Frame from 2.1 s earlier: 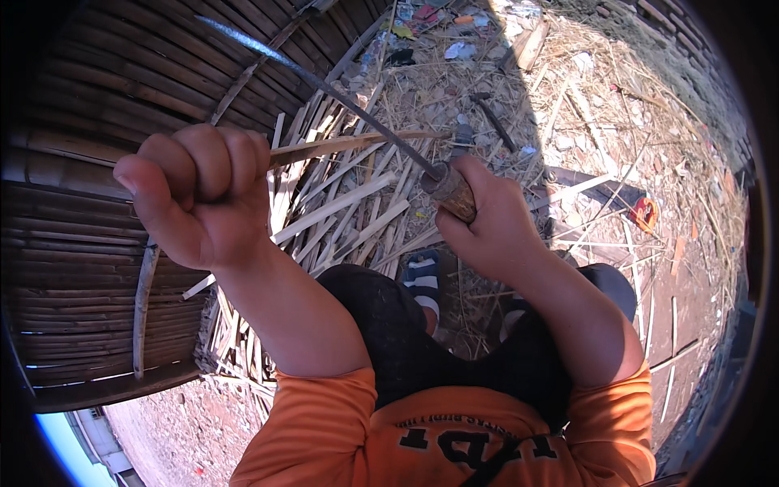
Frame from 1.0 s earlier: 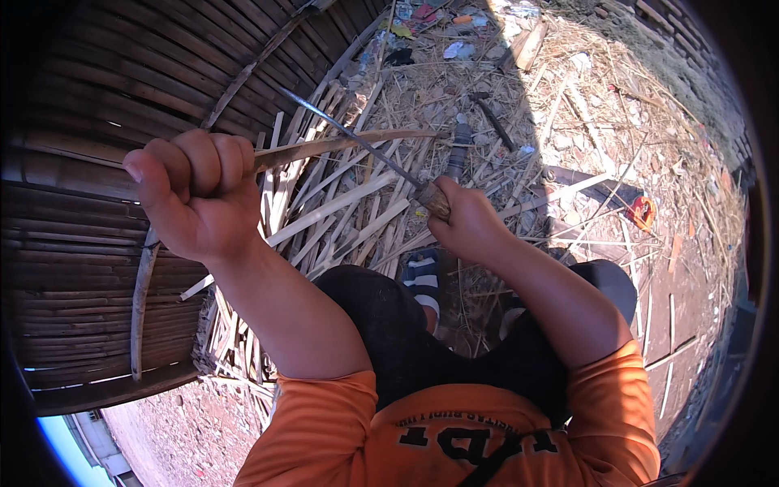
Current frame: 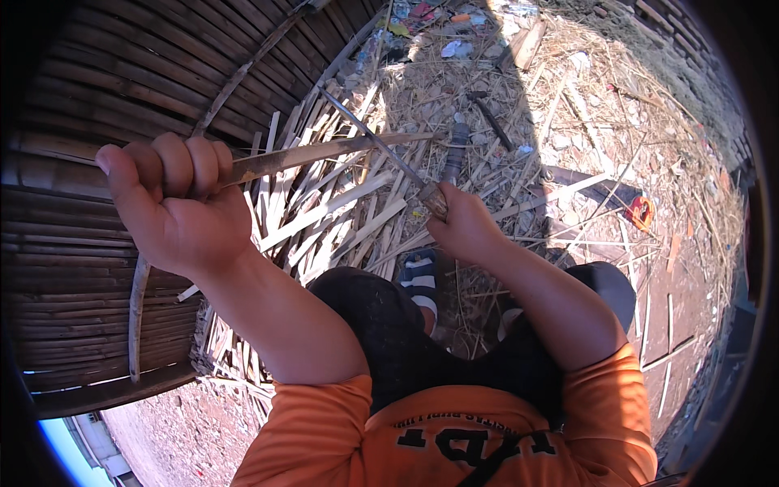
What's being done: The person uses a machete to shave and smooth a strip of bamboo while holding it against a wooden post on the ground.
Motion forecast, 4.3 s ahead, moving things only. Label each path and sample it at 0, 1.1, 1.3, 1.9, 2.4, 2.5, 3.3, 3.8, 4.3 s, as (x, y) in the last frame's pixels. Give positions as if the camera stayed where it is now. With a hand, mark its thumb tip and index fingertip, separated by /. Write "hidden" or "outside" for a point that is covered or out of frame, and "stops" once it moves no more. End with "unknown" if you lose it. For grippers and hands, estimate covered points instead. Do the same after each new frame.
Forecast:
machete with wooden handle: (385, 147) (422, 91) (403, 101) (329, 173) (387, 169) (393, 155) (336, 124) (361, 133) (333, 139)
long bamboo strip: (304, 153) (284, 203) (276, 208) (254, 184) (255, 186) (255, 185) (247, 187) (238, 188) (212, 178)
left hand: (104, 164)/(156, 205) (47, 315)/(103, 350) (46, 303)/(103, 337) (64, 218)/(118, 251) (73, 285)/(116, 269) (74, 294)/(116, 271) (63, 295)/(114, 270) (74, 264)/(84, 225) (75, 222)/(75, 187)
right hand: (433, 218)/(439, 198) (474, 187)/(480, 168) (465, 197)/(470, 178) (405, 239)/(407, 216) (428, 218)/(433, 200) (434, 208)/(439, 196) (398, 216)/(401, 196) (407, 200)/(415, 188) (397, 214)/(402, 198)

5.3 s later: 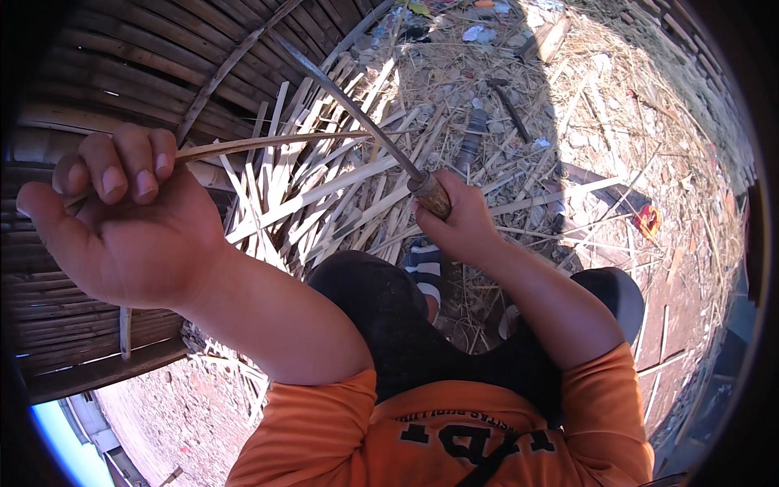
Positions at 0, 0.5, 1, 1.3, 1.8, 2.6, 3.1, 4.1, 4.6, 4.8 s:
machete with wooden handle: (365, 122) (355, 106) (356, 105) (384, 129) (360, 119) (329, 110) (310, 148) (309, 118) (363, 74) (359, 147)
long bamboo strip: (256, 142) (259, 170) (262, 168) (266, 165) (256, 171) (258, 172) (272, 164) (289, 162) (275, 161) (281, 154)
left hand: (36, 216)/(78, 213) (45, 351)/(78, 293) (95, 253)/(100, 275) (109, 233)/(104, 264) (128, 235)/(110, 268) (142, 234)/(117, 267) (149, 227)/(122, 261) (169, 204)/(131, 252) (152, 203)/(125, 247) (144, 188)/(120, 239)
right hand: (418, 206)/(425, 183) (415, 195)/(422, 172) (416, 204)/(420, 184) (432, 197)/(435, 180) (426, 200)/(430, 180) (421, 221)/(422, 188) (412, 229)/(413, 200) (418, 223)/(424, 182) (427, 200)/(433, 171) (423, 215)/(429, 196)

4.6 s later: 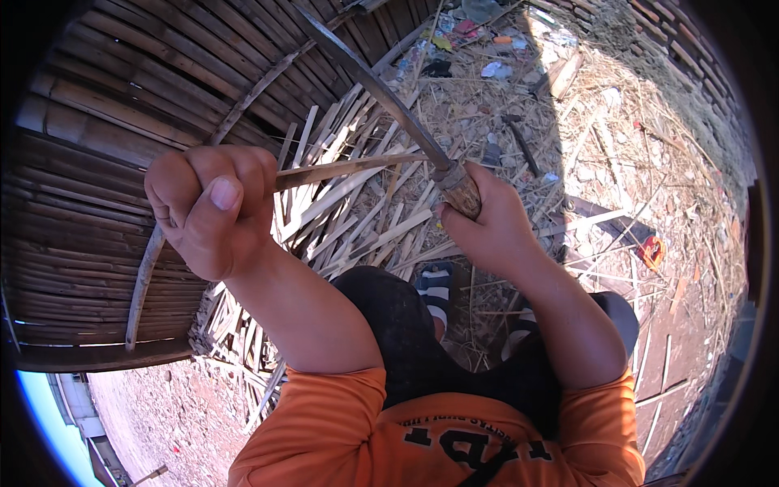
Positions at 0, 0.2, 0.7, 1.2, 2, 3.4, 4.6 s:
machete with wooden handle: (396, 107) (386, 171) (430, 166) (409, 176) (375, 172) (428, 159) (404, 171)
long bamboo strip: (331, 170) (335, 166) (325, 164) (327, 164) (334, 157) (371, 146) (336, 152)
left hand: (229, 185)/(189, 219) (222, 173)/(184, 212) (177, 191)/(177, 209) (146, 171)/(163, 176) (99, 253)/(135, 188) (130, 161)/(182, 145) (156, 160)/(179, 166)
right hand: (443, 221)/(450, 197) (438, 236)/(445, 220) (453, 223)/(461, 213) (440, 235)/(446, 219) (418, 224)/(423, 206) (459, 228)/(468, 220) (417, 227)/(429, 207)

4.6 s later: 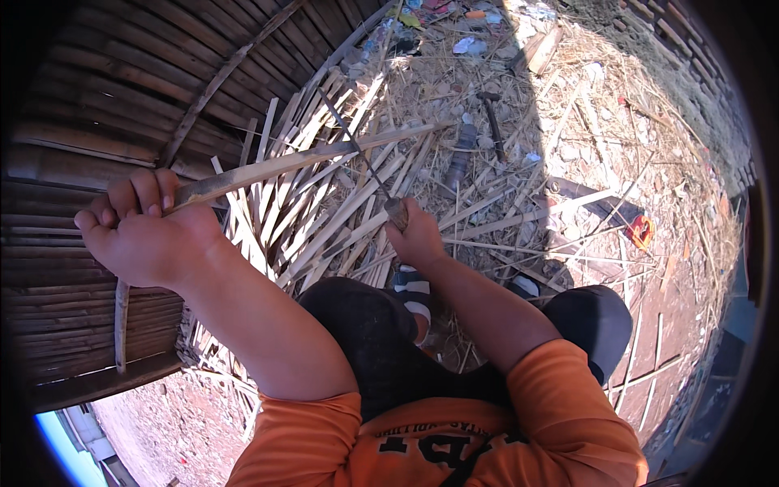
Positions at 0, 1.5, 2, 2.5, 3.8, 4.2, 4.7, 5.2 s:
machete with wooden handle: (369, 166) (322, 176) (382, 151) (336, 137) (424, 154) (412, 154) (431, 150) (442, 156)
long bamboo strip: (280, 164) (278, 166) (287, 160) (292, 155) (322, 150) (304, 150) stops
left hand: (89, 212)/(110, 217) (89, 222)/(111, 226) (80, 205)/(106, 217) (74, 220)/(110, 250) (73, 231)/(116, 256) (72, 221)/(110, 248) (77, 218)/(111, 245) (70, 222)/(111, 246)
right hand: (388, 225)/(399, 202) (365, 232)/(375, 212) (392, 211)/(402, 194) (387, 207)/(391, 188) (421, 214)/(427, 208) (417, 218)/(419, 213) (426, 189)/(432, 189) (441, 199)/(447, 196)

